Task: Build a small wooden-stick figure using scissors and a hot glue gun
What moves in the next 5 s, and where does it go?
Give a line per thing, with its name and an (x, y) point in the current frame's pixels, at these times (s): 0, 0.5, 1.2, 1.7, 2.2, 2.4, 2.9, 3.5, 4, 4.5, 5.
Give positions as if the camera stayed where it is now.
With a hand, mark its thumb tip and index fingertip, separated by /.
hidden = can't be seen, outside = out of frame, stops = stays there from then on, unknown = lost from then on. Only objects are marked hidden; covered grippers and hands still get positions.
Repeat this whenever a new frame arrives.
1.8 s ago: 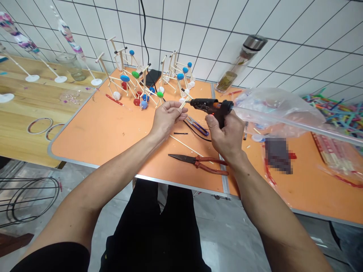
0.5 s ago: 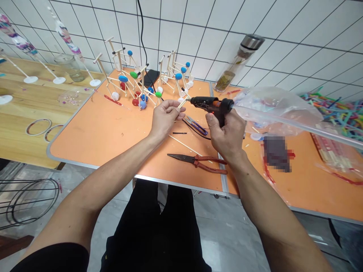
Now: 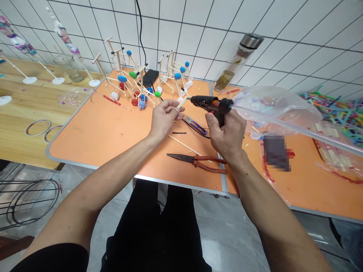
black hot glue gun: (214, 105) (211, 106) (211, 106) (212, 105) (210, 107) (208, 108) (205, 110) (226, 100) (212, 112) (207, 114) (211, 111)
T-shaped wooden stick piece: (183, 103) (181, 103) (181, 103) (182, 103) (181, 104) (180, 104) (180, 103) (180, 100) (180, 102) (184, 106) (194, 117)
left hand: (182, 107)/(178, 105) (181, 107)/(177, 105) (181, 107)/(178, 105) (180, 108)/(178, 105) (180, 108)/(178, 105) (180, 108)/(178, 105) (181, 107)/(177, 105) (177, 108)/(174, 105) (179, 110)/(175, 106) (182, 114)/(179, 110) (195, 122)/(188, 120)
right hand: (206, 114)/(208, 108) (204, 115)/(205, 111) (205, 115)/(206, 111) (205, 114)/(206, 110) (203, 115)/(204, 111) (202, 116)/(203, 112) (199, 116)/(200, 113) (225, 99)/(223, 109) (210, 113)/(213, 123) (213, 112)/(214, 116) (202, 114)/(199, 116)

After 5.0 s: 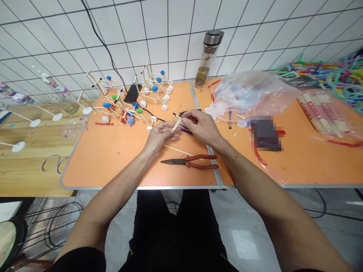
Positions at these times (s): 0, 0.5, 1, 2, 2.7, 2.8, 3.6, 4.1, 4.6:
T-shaped wooden stick piece: (177, 124) (179, 125) (177, 126) (168, 120) (186, 130) (183, 129) (164, 119) stops
left hand: (179, 129)/(173, 127) (181, 130)/(175, 129) (182, 130)/(176, 132) (173, 125)/(170, 126) (189, 139)/(185, 137) (188, 137)/(183, 136) (171, 123)/(168, 127) stops
right hand: (183, 120)/(182, 121) (184, 123)/(183, 125) (182, 120)/(182, 123) (185, 122)/(182, 123) (187, 122)/(185, 122) (187, 123)/(185, 122) (179, 127)/(177, 128) stops

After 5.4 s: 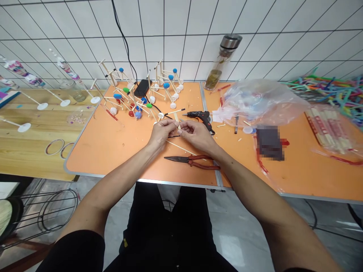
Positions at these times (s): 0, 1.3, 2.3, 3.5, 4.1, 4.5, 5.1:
T-shaped wooden stick piece: (176, 118) (177, 119) (180, 120) (180, 123) (176, 126) (176, 126) (178, 123)
left hand: (181, 123)/(177, 125) (182, 122)/(176, 124) (187, 125)/(180, 126) (185, 128)/(180, 121) (188, 127)/(180, 128) (188, 126)/(179, 128) (179, 112)/(176, 118)
right hand: (176, 132)/(177, 131) (182, 125)/(181, 125) (177, 129)/(183, 125) (185, 123)/(186, 121) (180, 127)/(184, 125) (179, 127)/(184, 125) (183, 123)/(187, 122)

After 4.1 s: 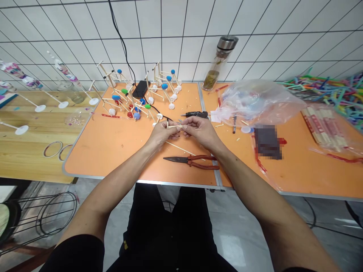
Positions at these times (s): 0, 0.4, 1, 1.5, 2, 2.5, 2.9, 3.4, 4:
T-shaped wooden stick piece: (175, 126) (175, 126) (177, 124) (175, 126) (174, 124) (175, 126) (168, 120) (167, 118) (164, 117)
red-handled needle-nose pliers: (189, 160) (189, 160) (189, 160) (189, 160) (189, 160) (189, 160) (189, 160) (190, 161) (199, 157)
left hand: (187, 127)/(179, 128) (186, 127)/(178, 128) (178, 113)/(175, 119) (183, 126)/(177, 127) (179, 125)/(175, 126) (181, 126)/(176, 127) (175, 119)/(170, 122) (174, 116)/(168, 119) (171, 116)/(166, 118)
right hand: (178, 128)/(183, 125) (178, 128)/(183, 125) (182, 123)/(185, 122) (180, 125)/(183, 124) (181, 121)/(183, 124) (179, 126)/(183, 124) (198, 114)/(200, 113) (199, 167)/(196, 158) (204, 163)/(200, 155)

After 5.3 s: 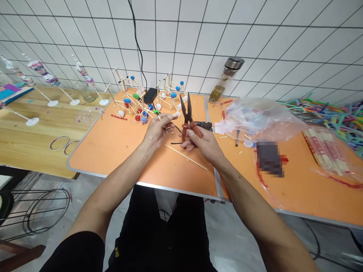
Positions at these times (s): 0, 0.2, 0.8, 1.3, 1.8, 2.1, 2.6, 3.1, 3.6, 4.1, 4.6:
red-handled needle-nose pliers: (188, 122) (184, 123) (182, 124) (182, 126) (182, 126) (181, 127) (181, 127) (182, 129) (187, 128) stops
left hand: (177, 113)/(170, 117) (176, 112)/(169, 116) (178, 115)/(171, 119) (178, 113)/(173, 120) (176, 115)/(173, 120) (177, 119)/(173, 122) (178, 121)/(174, 123) (179, 123)/(175, 125) (184, 121)/(179, 123) (185, 119)/(181, 121) (186, 120)/(182, 121)
right hand: (186, 129)/(182, 129) (181, 131)/(179, 131) (181, 135)/(178, 127) (182, 135)/(179, 130) (182, 136)/(179, 130) (182, 136)/(178, 131) (183, 137)/(180, 136) (183, 137)/(180, 138) (185, 135)/(183, 137) (186, 133)/(185, 135) (187, 134)/(184, 134)

